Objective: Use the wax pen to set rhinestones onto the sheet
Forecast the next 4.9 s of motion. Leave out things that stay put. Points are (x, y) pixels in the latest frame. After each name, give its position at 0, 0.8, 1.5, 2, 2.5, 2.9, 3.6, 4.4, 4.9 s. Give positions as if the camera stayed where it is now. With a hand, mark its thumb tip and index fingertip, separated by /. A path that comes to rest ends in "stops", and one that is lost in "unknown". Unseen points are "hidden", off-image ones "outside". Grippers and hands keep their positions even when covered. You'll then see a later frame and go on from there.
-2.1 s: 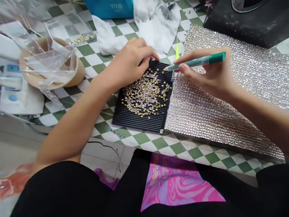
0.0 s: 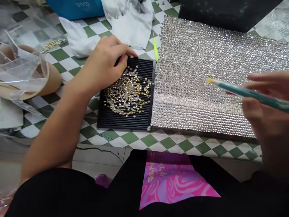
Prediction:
green wax pen: (249, 93) (153, 37) (271, 99) (275, 114) (273, 114) (272, 114) (281, 116) (280, 115) (282, 118)
left hand: (128, 58)/(137, 57) (128, 59)/(138, 57) (133, 56)/(138, 57) (131, 57)/(139, 57) (130, 57)/(136, 55) (132, 57)/(139, 57) (126, 59)/(134, 52) stops
right hand: (226, 97)/(225, 75) (137, 50)/(141, 56) (270, 96)/(266, 90) (257, 109)/(254, 105) (260, 109)/(258, 104) (257, 109)/(253, 105) (259, 109)/(254, 105) stops

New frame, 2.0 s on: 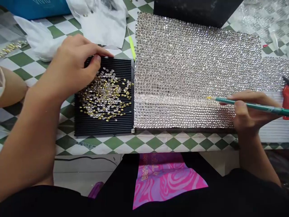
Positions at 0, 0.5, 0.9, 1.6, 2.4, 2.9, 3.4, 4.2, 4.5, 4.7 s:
green wax pen: (249, 105) (247, 106) (247, 106) (254, 106) (253, 106) (254, 108) (217, 74) (129, 56) (173, 44) (171, 39)
left hand: (103, 57)/(116, 57) (102, 58)/(112, 55) (103, 58)/(115, 57) (99, 61)/(110, 52) (100, 59)/(108, 51) (99, 60)/(108, 51) (106, 59)/(113, 55) (110, 61)/(114, 56) (109, 62)/(113, 56) (114, 65)/(113, 54)
right hand: (234, 101)/(231, 98) (237, 102)/(234, 97) (234, 102)/(230, 98) (235, 102)/(231, 99) (234, 102)/(230, 99) (235, 103)/(232, 99) (202, 73)/(197, 67) (112, 65)/(115, 69) (153, 52)/(143, 53) (148, 47)/(143, 52)

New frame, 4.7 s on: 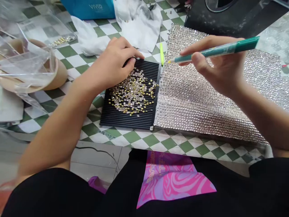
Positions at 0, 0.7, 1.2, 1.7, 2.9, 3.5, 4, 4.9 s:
green wax pen: (213, 52) (161, 51) (186, 44) (277, 121) (260, 94) (164, 58) (177, 53) (270, 131)
left hand: (144, 66)/(142, 56) (200, 138)/(203, 138) (197, 137)/(202, 136) (198, 136)/(205, 132) (198, 137)/(211, 127) (199, 137)/(209, 128) (199, 137)/(209, 128) (195, 134)/(209, 126)
right hand: (191, 56)/(182, 58) (148, 61)/(146, 65) (167, 55)/(161, 60) (263, 115)/(256, 109) (248, 90)/(236, 87) (150, 63)/(148, 68) (160, 59)/(155, 64) (253, 122)/(253, 116)

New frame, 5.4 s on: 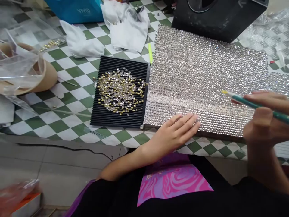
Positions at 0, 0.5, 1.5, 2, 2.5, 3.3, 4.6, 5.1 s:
green wax pen: (257, 107) (148, 59) (254, 102) (260, 123) (238, 96) (150, 63) (147, 61) (206, 92)
right hand: (250, 107)/(248, 101) (134, 65)/(134, 66) (246, 101)/(240, 94) (244, 117)/(242, 111) (209, 92)/(200, 88) (136, 71)/(136, 72) (134, 69)/(134, 73) unknown

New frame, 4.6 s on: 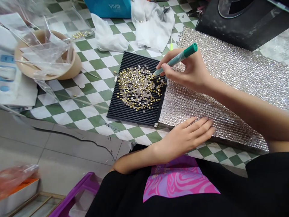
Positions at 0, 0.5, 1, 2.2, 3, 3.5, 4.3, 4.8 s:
green wax pen: (175, 61) (229, 97) (280, 132) (175, 61) (172, 63) (189, 57) (284, 138) (278, 137)

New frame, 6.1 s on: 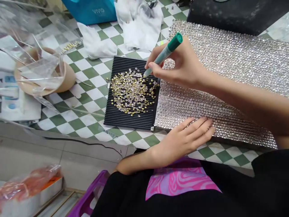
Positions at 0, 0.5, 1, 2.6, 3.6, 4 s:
green wax pen: (163, 56) (161, 56) (285, 104) (266, 106) (161, 66) (228, 61)
right hand: (146, 64)/(147, 70) (145, 65)/(146, 72) outside/(272, 99) (239, 98)/(226, 94) (146, 70)/(145, 73) (197, 63)/(186, 63)

